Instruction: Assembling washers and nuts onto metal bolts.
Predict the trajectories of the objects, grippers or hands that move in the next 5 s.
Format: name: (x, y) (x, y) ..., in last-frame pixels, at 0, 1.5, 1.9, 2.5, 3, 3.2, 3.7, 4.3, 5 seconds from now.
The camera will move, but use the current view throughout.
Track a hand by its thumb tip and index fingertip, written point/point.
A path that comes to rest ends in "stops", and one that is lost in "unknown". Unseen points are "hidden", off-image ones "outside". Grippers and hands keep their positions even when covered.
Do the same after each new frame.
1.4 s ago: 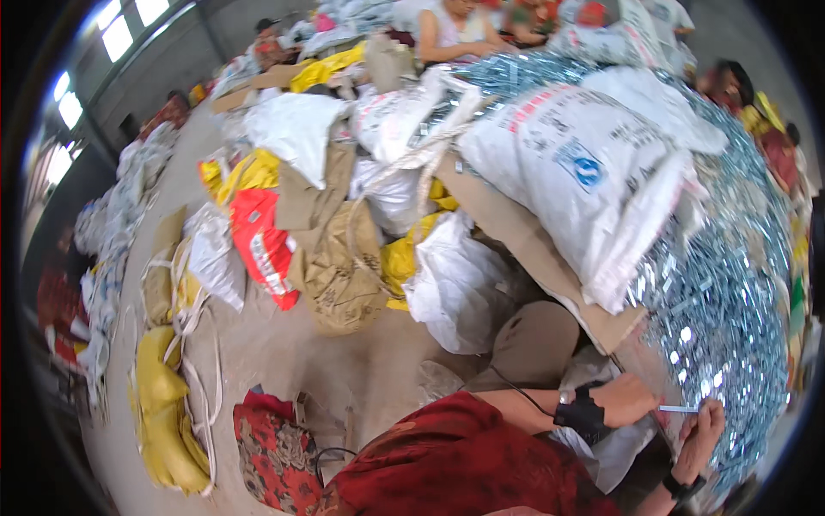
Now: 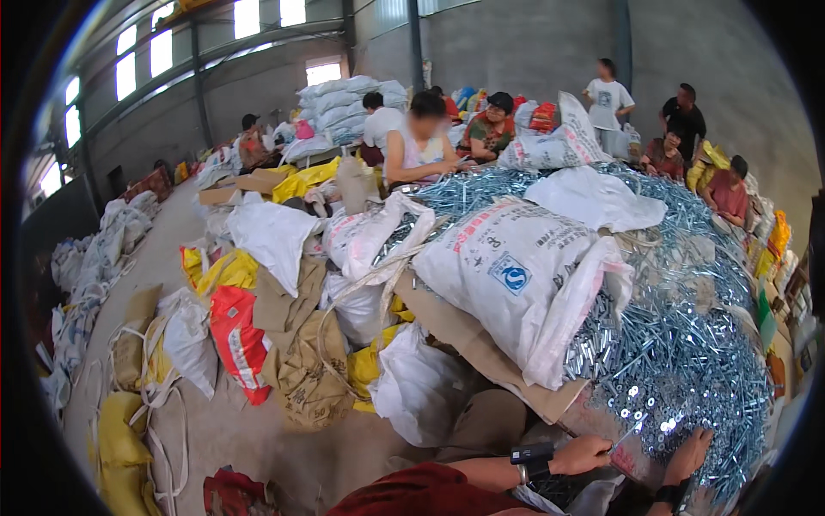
long silver bolt: (620, 442) (625, 446) (636, 469) (636, 478) (638, 470) (652, 463) (631, 430) (652, 447) (654, 461)
left hand: (609, 459)/(604, 454) (606, 475)/(599, 469) (596, 489)/(593, 481) (600, 493)/(598, 485) (609, 483)/(614, 471) (619, 483)/(619, 471) (621, 436)/(614, 434) (625, 466)/(620, 456) (627, 475)/(632, 461)
right hand: (696, 439)/(699, 435) (712, 447)/(719, 442) (678, 444)/(681, 444) (667, 466)/(670, 468) (655, 464)/(658, 463) (647, 470)/(645, 465) (657, 444)/(638, 430) (671, 437)/(658, 435) (658, 448)/(654, 460)

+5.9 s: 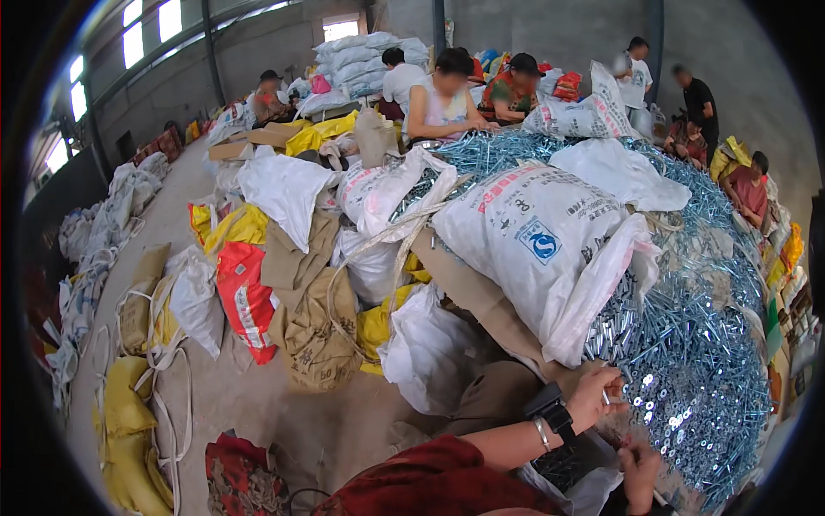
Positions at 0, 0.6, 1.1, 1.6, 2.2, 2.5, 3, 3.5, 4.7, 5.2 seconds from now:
long silver bolt: hidden hidden hidden hidden hidden hidden (662, 454) (636, 432) (624, 379) (630, 465)
short metal sleeve: (605, 396) (610, 408) (615, 419) (609, 401) (616, 412) (620, 417) (626, 426) (623, 416) (615, 409) (610, 462)
left hand: (617, 369)/(618, 377) (633, 425)/(636, 427) (622, 403)/(628, 409) (613, 389)/(621, 390) (625, 394)/(629, 399) (628, 388)/(634, 394) (624, 408)/(631, 419) (622, 402)/(625, 410) (624, 401)/(620, 409) (601, 464)/(601, 455)
right hand: (627, 449)/(627, 460) (641, 499)/(669, 459) outside (672, 356)/(668, 358) (665, 361)/(664, 357) (654, 430)/(656, 425) (692, 467)/(686, 460) (657, 455)/(649, 450) (627, 428)/(632, 424) (658, 470)/(656, 469)

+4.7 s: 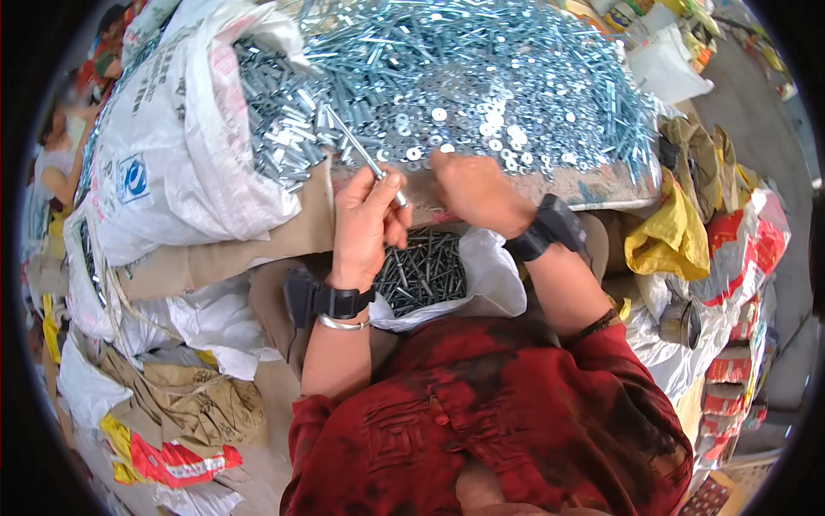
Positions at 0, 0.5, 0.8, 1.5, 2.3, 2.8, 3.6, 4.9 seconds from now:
long silver bolt: (365, 155) (491, 220) (501, 247) (469, 197) (490, 204) (489, 196) (488, 182) hidden
short metal sleeve: (393, 192) (464, 233) (471, 252) (457, 223) (466, 227) (467, 219) (467, 205) hidden
flat silver washer: hidden (525, 205) (520, 244) (459, 219) (470, 222) hidden hidden hidden
left hand: (394, 174)/(401, 184) (457, 245)/(446, 238) (471, 257)/(461, 250) (464, 239)/(458, 245) (467, 245)/(454, 240) (440, 210)/(436, 199) (462, 226)/(451, 218) (344, 149)/(326, 152)
right hand: (444, 181)/(446, 171) (533, 200)/(529, 199) (545, 222)/(530, 219) (540, 162)/(541, 157) (517, 174)/(513, 173) (415, 195)/(408, 185) (469, 171)/(477, 179) (507, 160)/(514, 160)

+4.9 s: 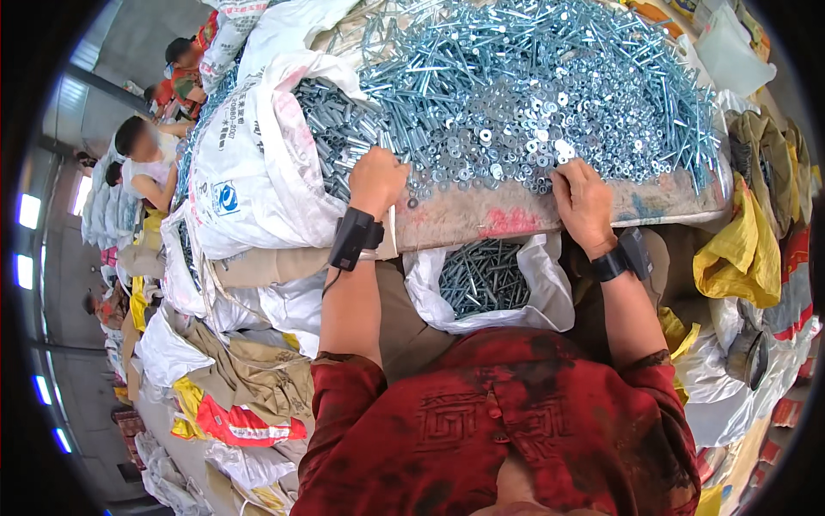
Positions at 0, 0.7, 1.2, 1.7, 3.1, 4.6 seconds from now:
handful of short metal sleeves: hidden hidden (385, 144) hidden (383, 145) (398, 206)
left hand: (408, 170)/(394, 172) (428, 159)/(429, 155) (395, 141)/(401, 140) (425, 133)/(407, 139) (382, 133)/(385, 136) (391, 189)/(398, 181)

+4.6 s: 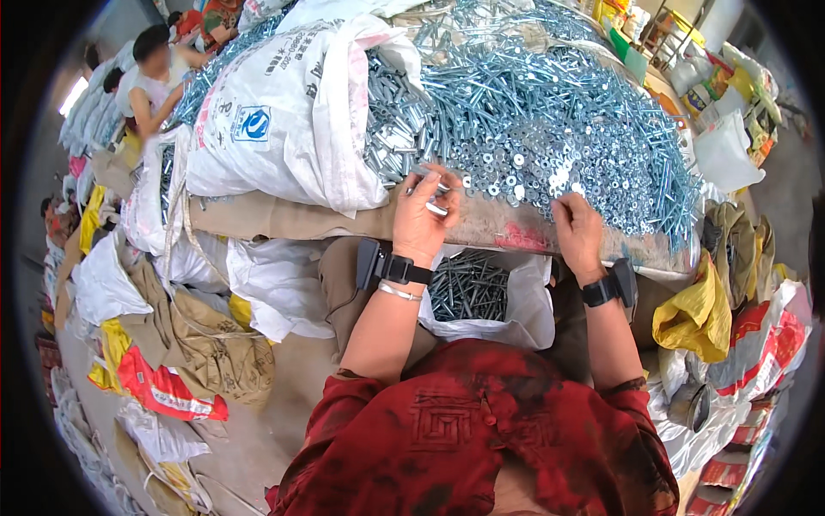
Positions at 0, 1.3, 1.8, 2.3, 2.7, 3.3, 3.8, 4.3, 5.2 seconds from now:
long silver bolt: hidden (577, 230) (519, 224) (473, 206) (452, 184) (457, 186) (460, 182) (518, 227) (536, 226)
handful of short metal sleeves: (432, 193) (477, 234) (471, 238) (475, 229) (457, 217) (459, 219) (461, 218) (488, 250) (501, 255)
flat silver washer: hidden hidden hidden hidden hidden hidden hidden (559, 208) (527, 237)
left hand: (432, 175)/(438, 171) (486, 223)/(507, 211) (467, 210)/(487, 206) (492, 221)/(493, 223) (471, 205)/(474, 210) (478, 207)/(474, 217) (478, 209)/(477, 210) (500, 253)/(494, 244) (519, 263)/(516, 263)
right hand: (560, 202)/(561, 203) (646, 236)/(633, 231) (568, 230)/(561, 240) (524, 201)/(529, 202) (531, 209)/(533, 202) (530, 203)/(527, 197) (511, 215)/(513, 208) (562, 211)/(561, 215) (601, 174)/(599, 171)

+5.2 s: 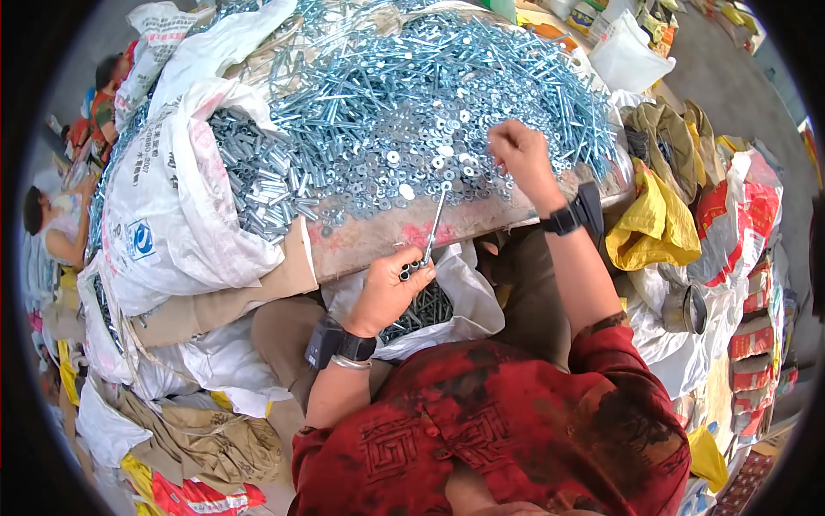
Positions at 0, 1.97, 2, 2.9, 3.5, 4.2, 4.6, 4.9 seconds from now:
long silver bolt: (436, 224) (445, 221) (449, 220) (427, 214) (442, 211) (433, 279) hidden hidden
handful of short metal sleeves: (411, 270) (415, 252) (416, 253) (403, 249) (417, 249) (401, 282) (377, 253) (373, 253)
left hand: (432, 270)/(430, 271) (427, 255)/(415, 241) (428, 256)/(416, 242) (416, 248)/(404, 237) (430, 254)/(420, 241) (420, 291)/(418, 280) (399, 251)/(404, 239) (395, 244)/(405, 242)
right hand: (488, 140)/(487, 137) (454, 212)/(451, 200) (449, 218)/(445, 209) (440, 191)/(426, 199) (420, 208)/(439, 223) (429, 288)/(441, 287) (468, 96)/(470, 100) (448, 76)/(474, 83)

